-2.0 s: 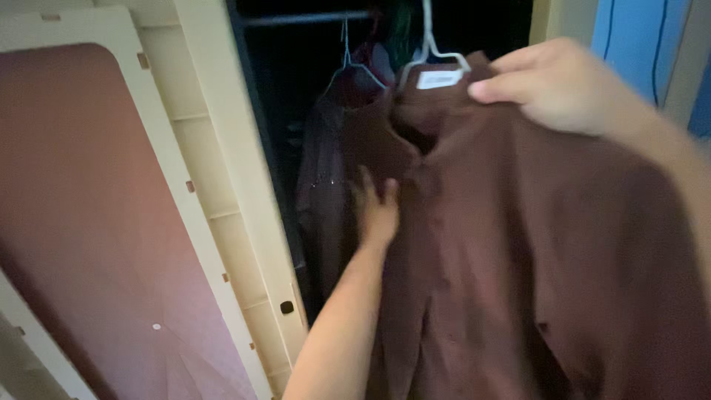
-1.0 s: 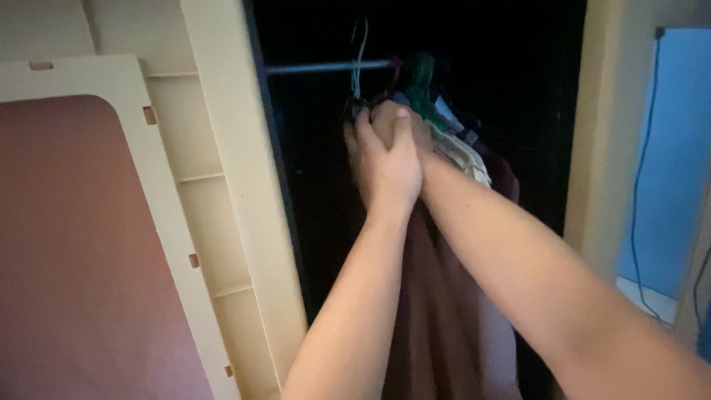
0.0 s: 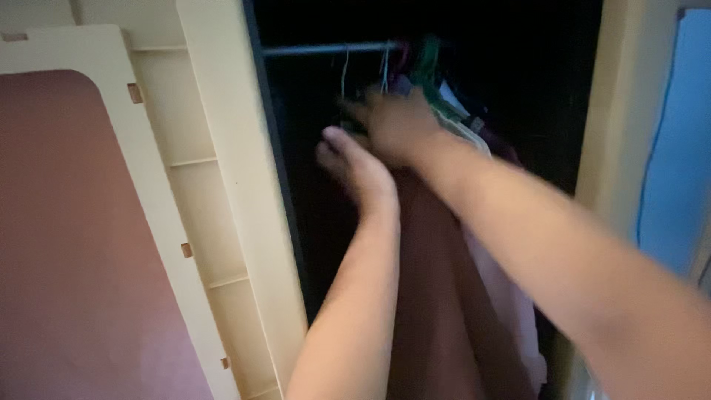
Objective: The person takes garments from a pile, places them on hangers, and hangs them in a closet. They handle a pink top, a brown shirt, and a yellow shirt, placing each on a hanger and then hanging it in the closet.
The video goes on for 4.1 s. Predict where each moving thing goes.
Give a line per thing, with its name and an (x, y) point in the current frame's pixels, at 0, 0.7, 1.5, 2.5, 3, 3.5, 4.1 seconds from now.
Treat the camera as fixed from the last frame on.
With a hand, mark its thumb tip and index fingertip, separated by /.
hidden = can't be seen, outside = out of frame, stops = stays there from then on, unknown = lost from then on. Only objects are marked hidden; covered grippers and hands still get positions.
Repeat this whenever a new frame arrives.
brown shirt: (439, 289) (397, 277) hidden hidden hidden hidden hidden
left hand: (336, 137)/(323, 142) outside/(673, 249) unknown
right hand: (358, 137)/(355, 107) (478, 274)/(475, 245) unknown

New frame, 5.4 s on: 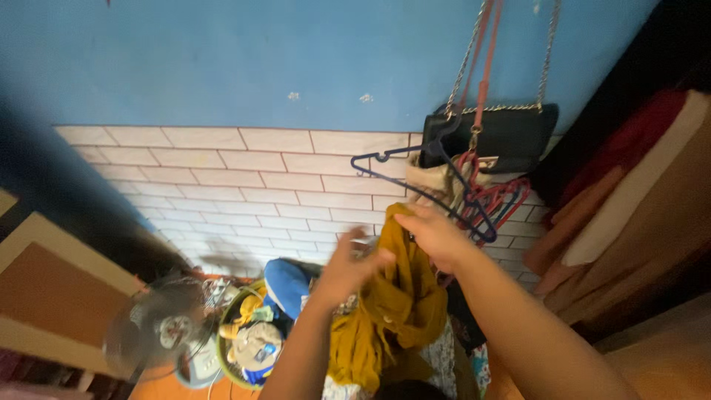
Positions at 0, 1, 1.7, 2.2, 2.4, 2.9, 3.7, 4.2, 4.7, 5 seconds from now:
mustard yellow shirt: (391, 306) (356, 258) (353, 289) (355, 285) (355, 287) (348, 255) (300, 256) (299, 263) (320, 262) (336, 259)
dark blue plastic hanger: (428, 178) (428, 178) (434, 172) (435, 193) (399, 200) (387, 165) (267, 168) (258, 189) (338, 183) (358, 173)
left hand: (380, 256)/(358, 232) (359, 197)/(348, 207) (345, 203)/(339, 212) (333, 182)/(325, 193) (339, 177)/(331, 189) (343, 174)/(335, 172) (225, 182)/(221, 178) (224, 212)/(220, 207) (296, 198)/(296, 191) (276, 181)/(278, 175)
right hand: (400, 214)/(394, 205) (395, 174)/(397, 166) (449, 151)/(460, 151) (448, 166)/(458, 170) (415, 192)/(418, 197) (386, 167)/(393, 157) (389, 206)/(371, 195) (391, 220)/(393, 215) (361, 185)/(378, 143) (383, 185)/(408, 189)

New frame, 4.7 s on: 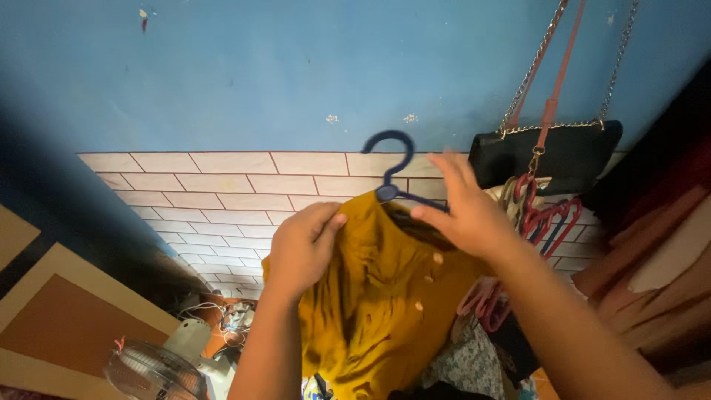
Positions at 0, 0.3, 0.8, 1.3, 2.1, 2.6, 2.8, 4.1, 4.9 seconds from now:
mustard yellow shirt: (372, 294) (385, 288) (377, 306) (379, 298) (372, 289) (379, 282) (371, 283) (387, 285) (377, 292)
dark blue plastic hanger: (387, 202) (406, 191) (326, 221) (347, 223) (347, 211) (374, 186) (367, 197) (384, 169) (371, 144)
left hand: (341, 218)/(340, 209) (318, 198)/(319, 191) (323, 221)/(318, 217) (340, 224)/(338, 230) (339, 213)/(337, 212) (304, 216)/(306, 214) (286, 200)/(287, 201) (294, 205)/(297, 202) (337, 166)/(316, 165)
right hand: (412, 206)/(430, 160) (432, 203)/(457, 207) (432, 191)/(435, 188) (439, 204)/(440, 200) (412, 220)/(417, 223) (433, 196)/(468, 204) (426, 208)/(451, 219) (426, 159)/(455, 175) (420, 135)/(450, 157)

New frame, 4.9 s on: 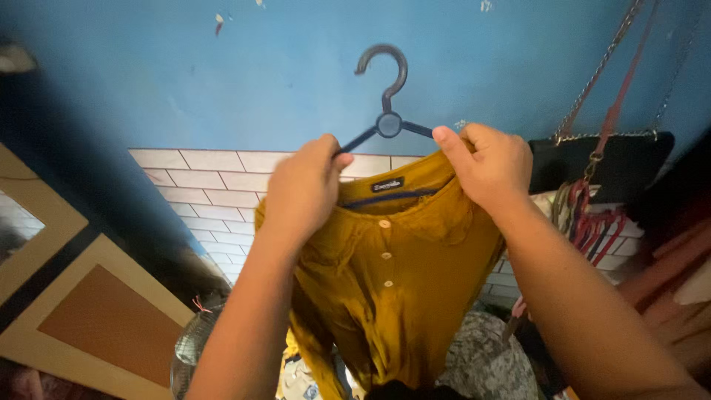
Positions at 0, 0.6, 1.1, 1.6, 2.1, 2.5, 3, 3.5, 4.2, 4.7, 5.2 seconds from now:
mustard yellow shirt: (389, 283) (380, 285) (250, 366) outside outside outside outside outside outside outside hidden
dark blue plastic hanger: (389, 139) (349, 160) (163, 254) outside outside outside outside outside hidden hidden hidden
left hand: (355, 158)/(335, 156) (290, 198)/(269, 195) (90, 291)/(55, 280) outside outside outside outside outside outside outside/(167, 395) (257, 395)/(256, 390)
right hand: (437, 132)/(464, 156) (406, 168)/(428, 177) (224, 272)/(221, 286) outside outside outside outside outside outside outside outside

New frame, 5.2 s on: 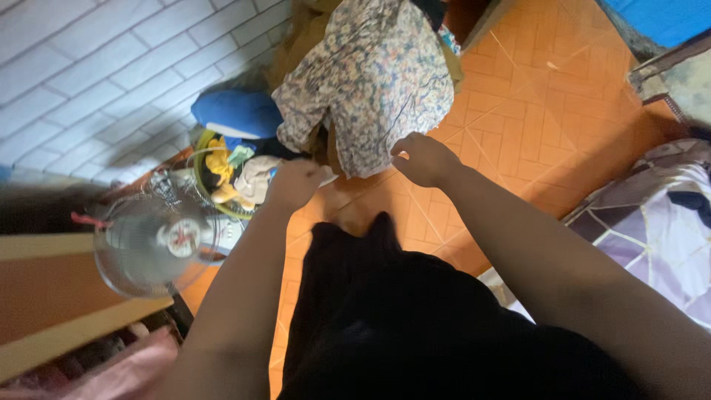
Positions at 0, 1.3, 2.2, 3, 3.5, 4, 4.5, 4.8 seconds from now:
floral patterned garment: (378, 83) (433, 25) outside outside outside outside outside outside
left hand: (323, 171)/(315, 174) outside (375, 6)/outside outside outside outside outside (323, 3)/outside
right hand: (396, 161)/(399, 157) (403, 43)/(399, 41) outside outside outside outside (405, 51)/(397, 57) outside

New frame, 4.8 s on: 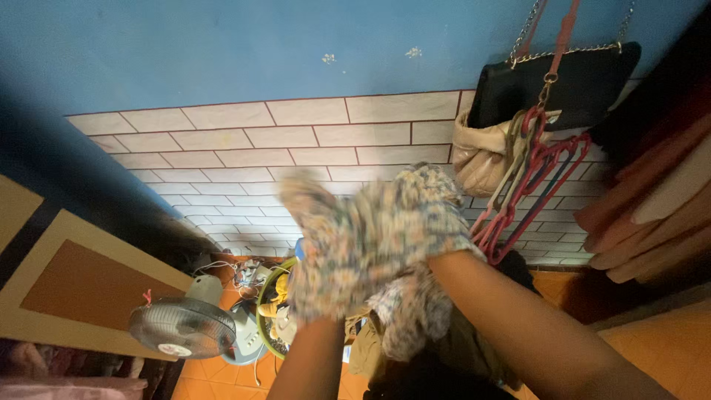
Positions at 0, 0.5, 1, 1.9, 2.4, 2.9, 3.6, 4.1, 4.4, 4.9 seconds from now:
floral patterned garment: (378, 244) (369, 307) (392, 266) (396, 285) (413, 290) (391, 283) (397, 272) (417, 285) (421, 278) (392, 270)
left hand: (339, 233)/(355, 228) (337, 251)/(343, 246) (368, 234)/(345, 213) (375, 247)/(373, 230) (379, 217)/(379, 224) (359, 246)/(361, 234) (358, 225)/(360, 232) (405, 272)/(390, 230) (376, 253)/(395, 238) (361, 245)/(365, 241)
right hand: (371, 230)/(376, 238) (385, 240)/(398, 261) (427, 185)/(416, 196) (408, 269)/(404, 257) (465, 256)/(435, 242) (420, 240)/(407, 233) (430, 206)/(420, 208) (448, 225)/(441, 233) (442, 213)/(435, 213) (417, 209)/(410, 208)

